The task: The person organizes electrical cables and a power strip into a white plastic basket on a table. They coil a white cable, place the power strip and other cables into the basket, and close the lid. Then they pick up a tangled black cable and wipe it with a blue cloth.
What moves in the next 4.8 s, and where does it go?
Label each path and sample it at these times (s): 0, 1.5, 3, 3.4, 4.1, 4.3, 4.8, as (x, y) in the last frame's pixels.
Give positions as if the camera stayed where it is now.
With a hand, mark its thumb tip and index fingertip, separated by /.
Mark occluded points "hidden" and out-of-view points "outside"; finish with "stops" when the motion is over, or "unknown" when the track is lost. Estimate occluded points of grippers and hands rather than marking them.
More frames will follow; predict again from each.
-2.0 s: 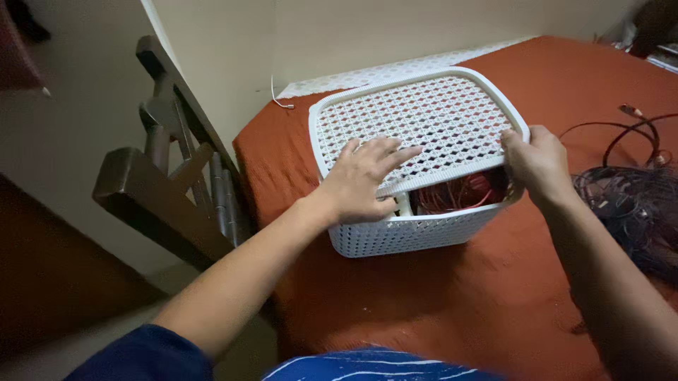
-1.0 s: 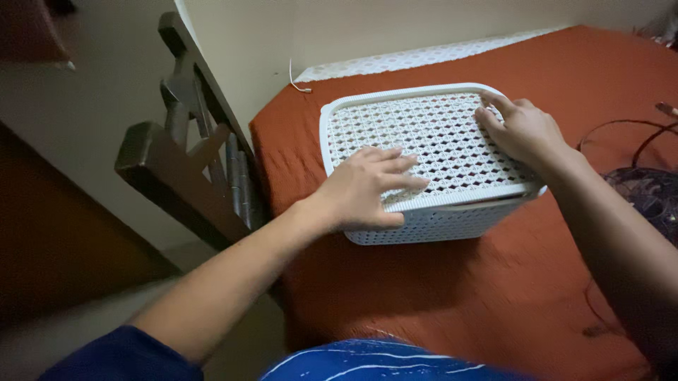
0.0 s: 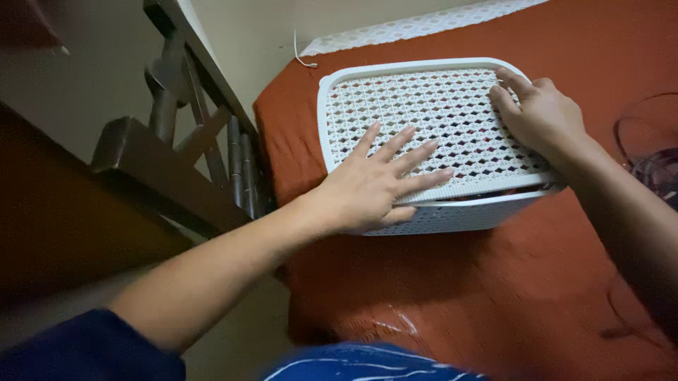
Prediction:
white perforated basket lid: (429, 129) (426, 126) (443, 134) (437, 136) (435, 130) (436, 129) (442, 128)
left hand: (415, 213)/(448, 174) (407, 206)/(436, 172) (475, 172)/(458, 103) (461, 187)/(448, 106) (446, 88)/(430, 66) (447, 81)/(424, 70) (446, 74)/(417, 68)
right hand: (494, 91)/(502, 73) (484, 101)/(495, 78) (471, 129)/(465, 102) (446, 158)/(459, 104) (442, 148)/(459, 97) (443, 148)/(458, 100) (442, 113)/(456, 68)

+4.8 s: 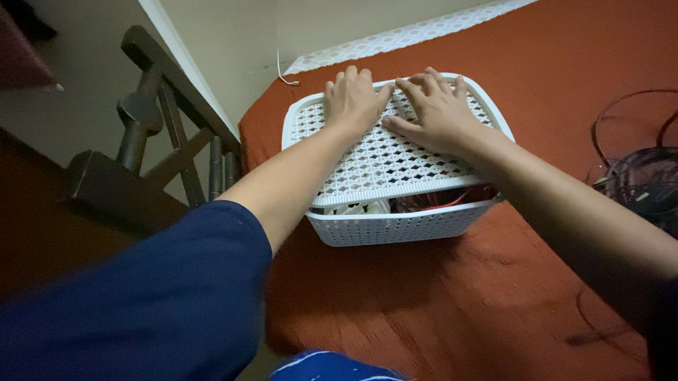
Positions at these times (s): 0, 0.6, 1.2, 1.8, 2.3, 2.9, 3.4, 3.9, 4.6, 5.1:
left hand: (392, 87)/(366, 84) (391, 86)/(364, 80) (391, 88)/(363, 84) (390, 85)/(362, 90) (385, 83)/(363, 81) (390, 86)/(371, 88) (390, 89)/(377, 91) (389, 86)/(380, 90) (390, 91)/(374, 94) (381, 107)/(377, 98)
right hand: (386, 126)/(399, 81) (386, 122)/(400, 87) (387, 121)/(396, 88) (389, 115)/(396, 83) (384, 111)/(396, 81) (384, 112)/(400, 90) (383, 114)/(396, 89) (396, 95)/(408, 76) (393, 109)/(412, 78) (390, 107)/(411, 75)

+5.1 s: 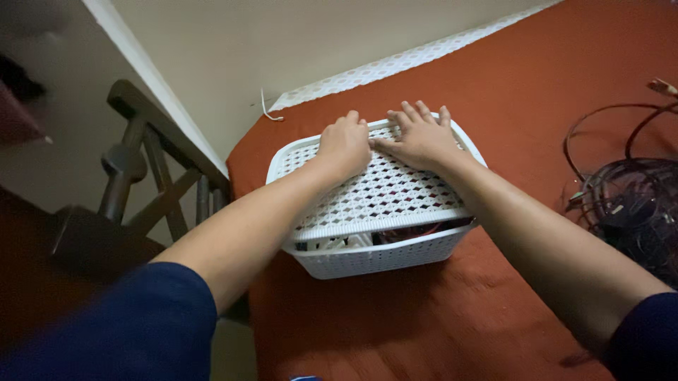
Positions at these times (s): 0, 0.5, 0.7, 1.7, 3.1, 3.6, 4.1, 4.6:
left hand: (365, 143)/(361, 135) (366, 148)/(362, 143) (366, 148)/(361, 144) (368, 141)/(362, 136) (374, 141)/(369, 135) (373, 139)/(366, 124) (327, 142)/(308, 142) (321, 144)/(304, 145)
right hand: (373, 144)/(392, 112) (390, 139)/(385, 126) (388, 140)/(385, 128) (388, 183)/(388, 152) (409, 140)/(413, 113) (387, 141)/(408, 112) (383, 143)/(402, 113) (383, 145)/(400, 115)

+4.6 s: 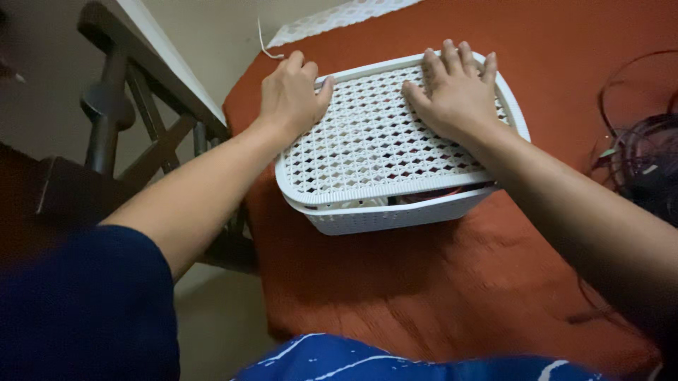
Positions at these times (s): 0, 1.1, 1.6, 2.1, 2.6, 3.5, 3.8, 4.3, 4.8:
white perforated basket lid: (396, 129) (394, 127) (389, 121) (383, 116) (384, 121) (381, 113) (383, 113) (379, 110) (366, 90)
white plastic basket: (394, 210) (394, 210) (394, 210) (394, 210) (378, 199) (378, 189) (379, 190) (374, 192) (373, 170)
left hand: (332, 82)/(312, 84) (367, 129)/(336, 87) (363, 128)/(331, 85) (361, 124)/(329, 82) (329, 124)/(316, 97) (280, 111)/(291, 124) (282, 110)/(296, 122) (274, 103)/(296, 113) (272, 94)/(283, 97)
right hand: (408, 88)/(431, 49) (408, 85)/(431, 50) (401, 143)/(413, 98) (441, 117)/(461, 87) (473, 120)/(514, 85) (491, 128)/(501, 94) (487, 126)/(476, 104) (483, 127)/(476, 100) (480, 98)/(464, 73)

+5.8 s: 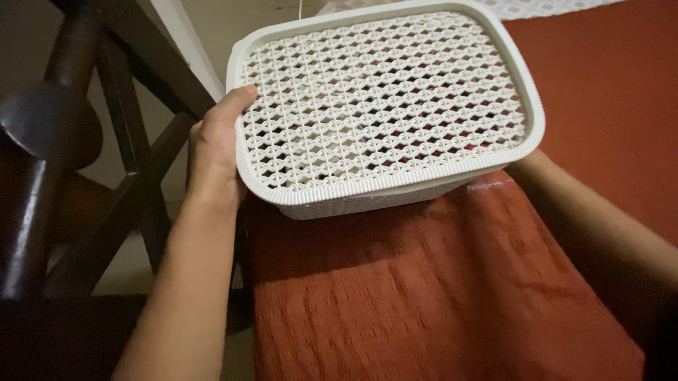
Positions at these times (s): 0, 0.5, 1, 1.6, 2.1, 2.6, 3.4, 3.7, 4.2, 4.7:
white perforated basket lid: (381, 97) (385, 97) (378, 95) (376, 94) (402, 122) stops
white plastic basket: (381, 194) (392, 195) (385, 194) (372, 188) (396, 212) stops
left hand: (246, 91)/(262, 96) (243, 88)/(257, 95) (244, 85)/(243, 96) (257, 93)/(232, 99) (407, 194)/(384, 158) outside outside outside outside outside
right hand: (465, 105)/(467, 95) (442, 110)/(448, 100) (442, 122)/(447, 111) (475, 232)/(481, 207) (483, 297)/(497, 267) (519, 346)/(525, 318) outside outside outside outside

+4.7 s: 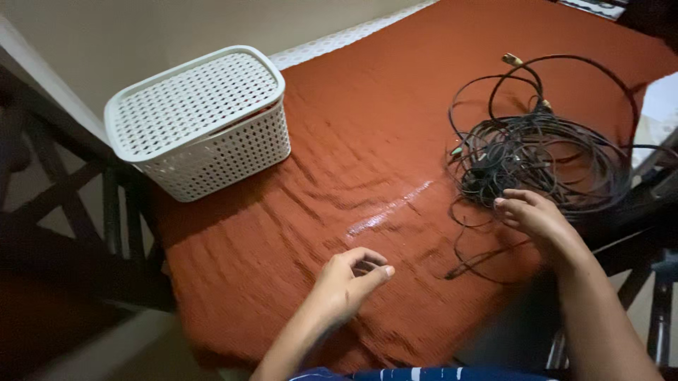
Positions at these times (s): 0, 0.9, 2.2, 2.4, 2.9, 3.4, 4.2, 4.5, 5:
tangled black cable bundle: (540, 159) (529, 166) (488, 94) (461, 124) (448, 176) (447, 183) (436, 166) (395, 164) (346, 162)
left hand: (388, 272)/(384, 268) (411, 245)/(407, 244) (388, 232)/(382, 229) (389, 232)/(383, 228) (418, 228)/(407, 219) (471, 212)/(454, 192) (503, 236)/(454, 166) (463, 174)/(446, 174) (381, 152)/(377, 151)
right hand: (500, 200)/(504, 195) (499, 195)/(536, 172) (483, 97)/(514, 84) (459, 137)/(479, 126) (434, 223)/(447, 190) (426, 258)/(426, 230) (534, 123)/(516, 119) (494, 131)/(476, 120) (444, 209)/(446, 186)

